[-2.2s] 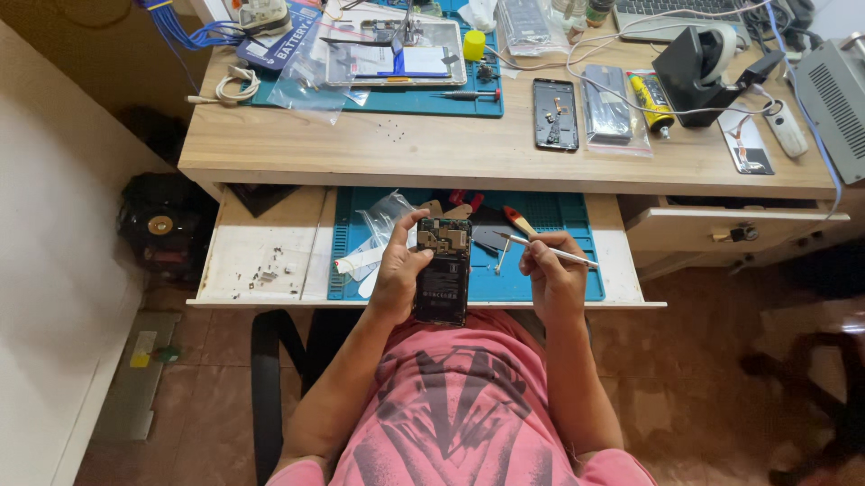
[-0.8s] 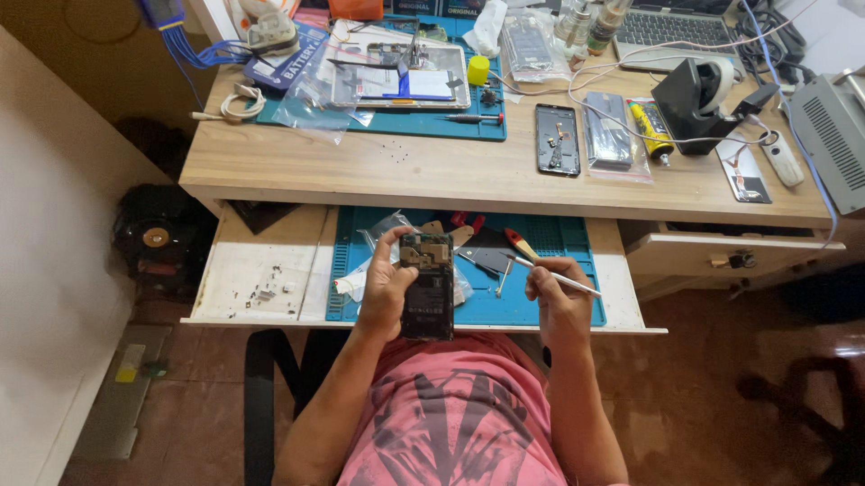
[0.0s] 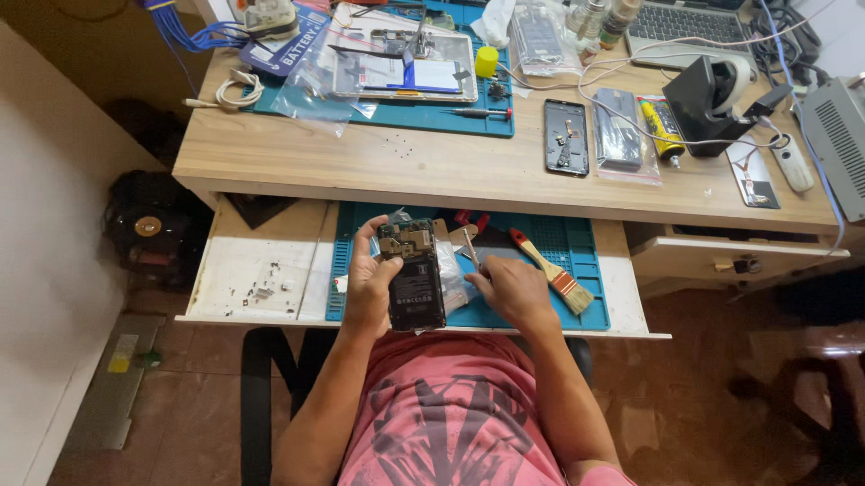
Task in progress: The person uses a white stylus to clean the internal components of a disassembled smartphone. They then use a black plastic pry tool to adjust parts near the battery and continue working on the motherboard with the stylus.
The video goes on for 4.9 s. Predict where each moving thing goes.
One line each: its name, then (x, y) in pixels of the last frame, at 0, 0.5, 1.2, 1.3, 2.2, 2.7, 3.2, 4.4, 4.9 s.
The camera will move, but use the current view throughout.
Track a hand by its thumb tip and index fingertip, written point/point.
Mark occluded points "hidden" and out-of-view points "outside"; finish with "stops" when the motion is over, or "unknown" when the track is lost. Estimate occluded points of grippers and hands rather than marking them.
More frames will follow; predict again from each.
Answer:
opened smartphone with exposed battery and motherboard: (412, 275) (430, 277) (439, 296) (439, 296) (446, 298) (438, 310) (465, 244) (469, 147) (467, 161)
left hand: (407, 266)/(391, 219) (421, 271)/(396, 222) (397, 258)/(410, 251) (397, 259)/(410, 248) (409, 263)/(420, 247) (402, 263)/(409, 262) (468, 240)/(470, 215) (472, 145)/(473, 130) (466, 172)/(468, 158)
right hand: (471, 278)/(488, 281) (469, 306)/(459, 288) (462, 324)/(457, 314) (467, 323)/(459, 314) (469, 323)/(463, 315) (458, 343)/(454, 331) (481, 280)/(475, 270) (510, 140)/(507, 128) (468, 126)/(472, 111)

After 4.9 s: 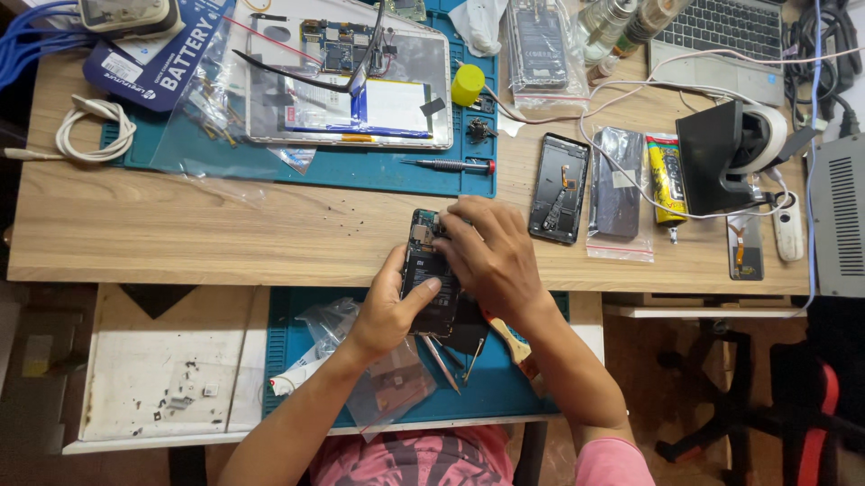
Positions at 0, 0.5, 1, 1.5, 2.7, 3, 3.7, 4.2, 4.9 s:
opened smartphone with exposed battery and motherboard: (432, 273) (431, 283) (420, 303) (419, 304) (417, 305) (417, 306) (415, 307) (415, 308) (411, 315)
left hand: (430, 275)/(433, 247) (410, 269)/(431, 252) (407, 260)/(412, 238) (405, 261)/(410, 246) (400, 261)/(410, 244) (400, 265)/(408, 245) (402, 269)/(409, 253) (403, 274)/(409, 252) (401, 276)/(404, 260)
right hand: (435, 235)/(442, 217) (456, 266)/(451, 218) (443, 286)/(432, 235) (441, 289)/(427, 239) (441, 291)/(427, 243) (438, 292)/(424, 243) (435, 296)/(422, 246) (435, 297)/(423, 248) (432, 303)/(418, 254)

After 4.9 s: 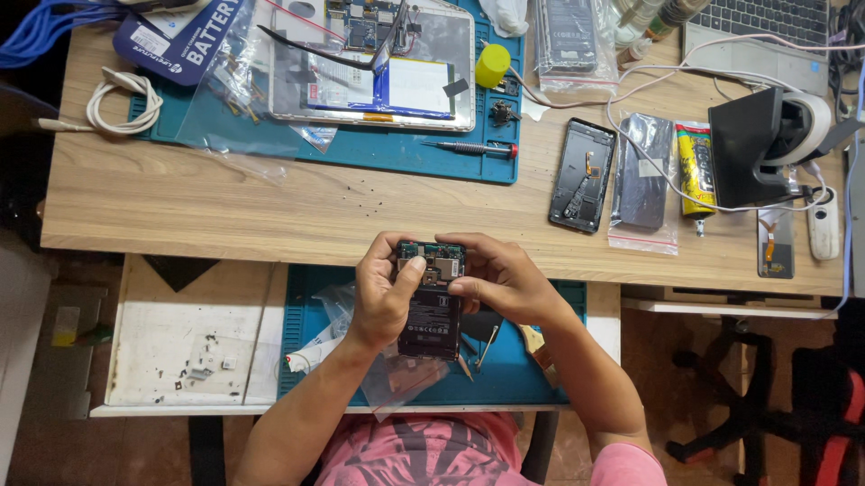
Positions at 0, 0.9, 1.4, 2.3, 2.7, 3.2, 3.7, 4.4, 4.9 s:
opened smartphone with exposed battery and motherboard: (430, 300) (470, 395) (500, 411) (512, 408) (505, 411) (500, 414) (490, 416) stops
left hand: (421, 260)/(425, 245) (465, 367)/(476, 341) (499, 379)/(512, 352) (503, 360)/(508, 336) (494, 358)/(499, 340) (493, 358)/(495, 341) (480, 358)/(483, 344) stops
right hand: (452, 288)/(439, 240) (490, 354)/(485, 349) (523, 372)/(524, 371) (535, 382)/(537, 381) (530, 389)/(532, 388) (527, 392)/(525, 399) (517, 403)/(518, 411) (507, 393)/(511, 398) (510, 397)/(514, 401)

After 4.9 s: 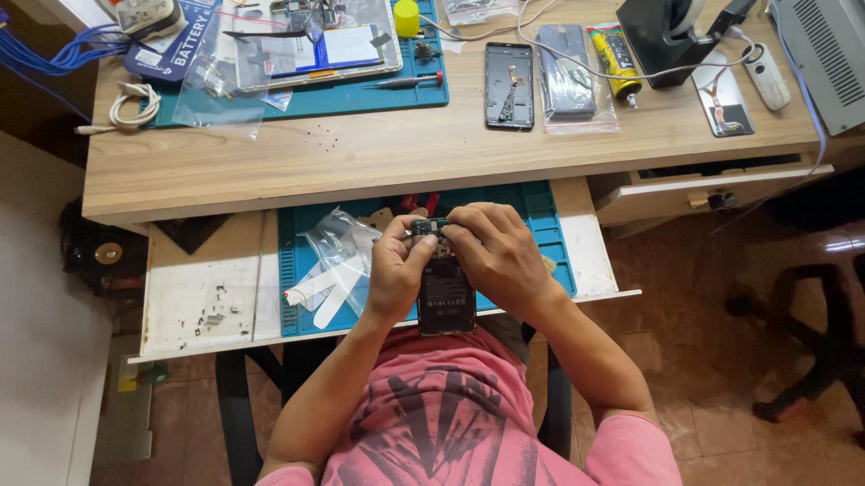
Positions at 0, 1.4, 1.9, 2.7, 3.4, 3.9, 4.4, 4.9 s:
opened smartphone with exposed battery and motherboard: (445, 277) (441, 277) (441, 276) (441, 282) (443, 279) (441, 279) (443, 263) (459, 152)
left hand: (429, 239)/(432, 225) (427, 238)/(430, 227) (429, 239)/(430, 229) (429, 241)/(435, 235) (425, 244)/(428, 228) (425, 246)/(428, 226) (426, 223)/(431, 207) (450, 131)/(457, 116)
right hand: (445, 232)/(447, 232) (437, 236)/(438, 234) (456, 249)/(453, 213) (448, 251)/(441, 222) (450, 242)/(445, 212) (441, 243)/(436, 235) (443, 222)/(438, 215) (464, 106)/(463, 99)

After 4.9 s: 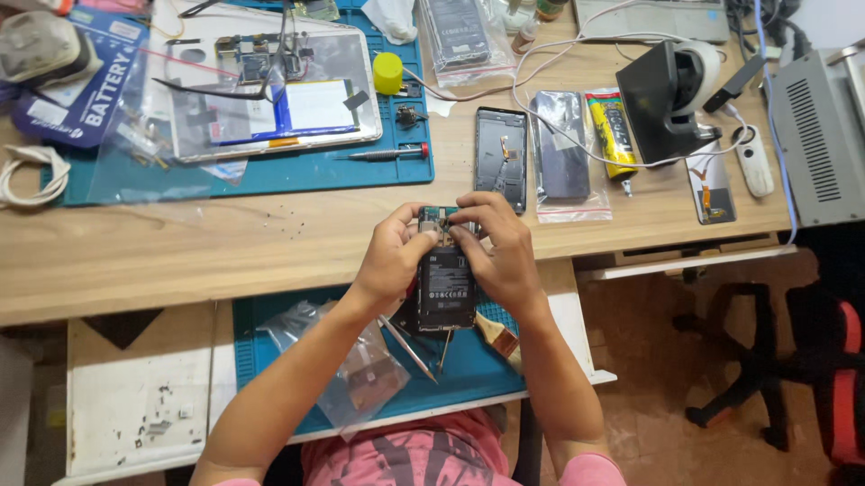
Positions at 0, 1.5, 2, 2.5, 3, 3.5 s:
opened smartphone with exposed battery and motherboard: (445, 267) (445, 244) (444, 249) stops
right hand: (454, 225)/(453, 220) (453, 203)/(450, 197) (453, 213)/(452, 202) (449, 215)/(448, 205) stops

